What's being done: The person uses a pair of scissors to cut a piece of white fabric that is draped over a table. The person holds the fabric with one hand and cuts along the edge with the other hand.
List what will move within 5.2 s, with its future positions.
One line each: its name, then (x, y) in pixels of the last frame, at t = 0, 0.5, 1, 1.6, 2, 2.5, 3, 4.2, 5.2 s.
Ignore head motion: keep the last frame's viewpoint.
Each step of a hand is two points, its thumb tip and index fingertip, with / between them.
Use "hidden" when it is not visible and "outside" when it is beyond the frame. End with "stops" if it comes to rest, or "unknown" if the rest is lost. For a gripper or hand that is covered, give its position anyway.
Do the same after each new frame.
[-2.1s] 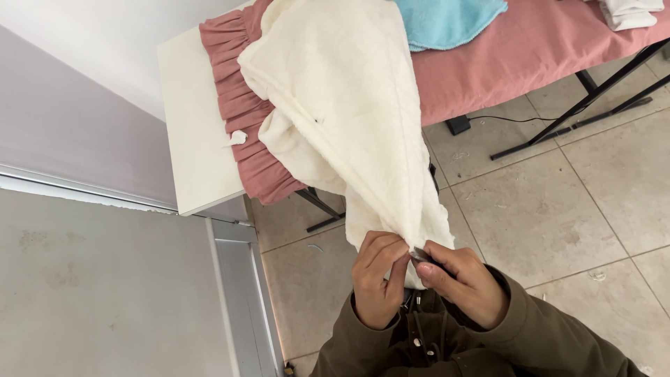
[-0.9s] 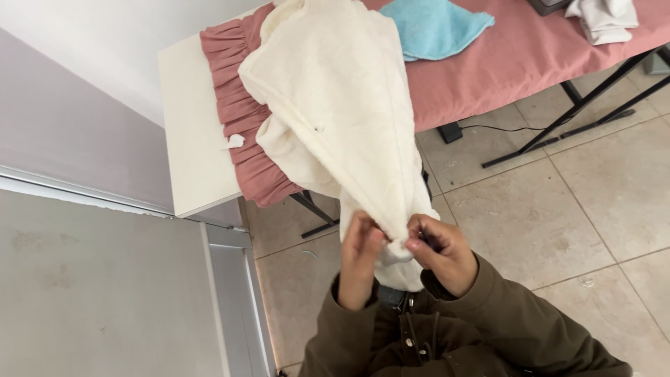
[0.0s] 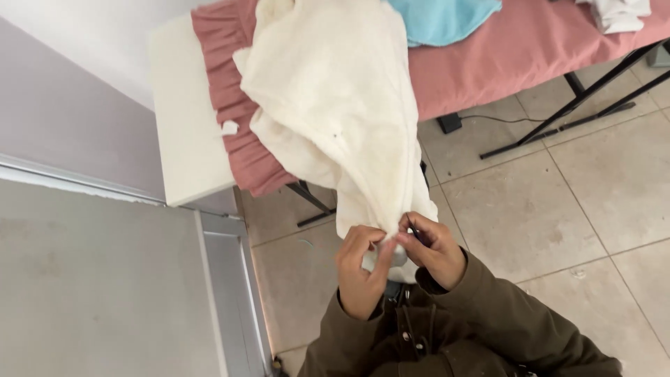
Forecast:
small dark-handled snip scissors: (418, 234) (431, 223) (402, 262) (400, 258) (401, 256) (403, 257) (400, 255) (410, 241) (428, 235)
right hand: (400, 238)/(402, 242) (419, 236)/(415, 237) (396, 268)/(397, 262) (402, 263)/(404, 279) (404, 263)/(407, 280) (405, 264)/(406, 280) (408, 261)/(406, 281) (389, 242)/(402, 249) (407, 233)/(405, 240)

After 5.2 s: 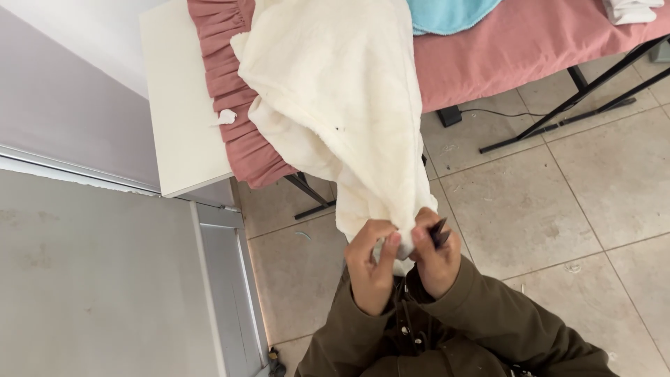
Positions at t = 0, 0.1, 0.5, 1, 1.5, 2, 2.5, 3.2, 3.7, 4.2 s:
cream-white fleece fabric: (348, 108) (348, 109) (348, 106) (350, 109) (349, 110) (350, 109) (349, 107) (350, 113) (347, 109) (362, 102)
small dark-handled snip scissors: (438, 234) (433, 230) (421, 267) (422, 261) (422, 259) (422, 262) (447, 239) (457, 214) (442, 249) (426, 256)
left hand: (395, 234)/(395, 234) (394, 233)/(395, 233) (396, 235)/(394, 225) (399, 242)/(399, 235) (400, 247)/(401, 239) (399, 247)/(400, 239) (397, 246)/(395, 241) (389, 238)/(390, 241) (370, 196)/(363, 162) (354, 180)/(342, 153)
right hand: (416, 232)/(414, 239) (420, 224)/(417, 234) (427, 248)/(416, 274) (425, 248)/(418, 275) (427, 242)/(423, 274) (422, 243)/(424, 273) (415, 249)/(417, 239) (443, 214)/(437, 217) (415, 248)/(417, 235) (408, 257)/(408, 241)

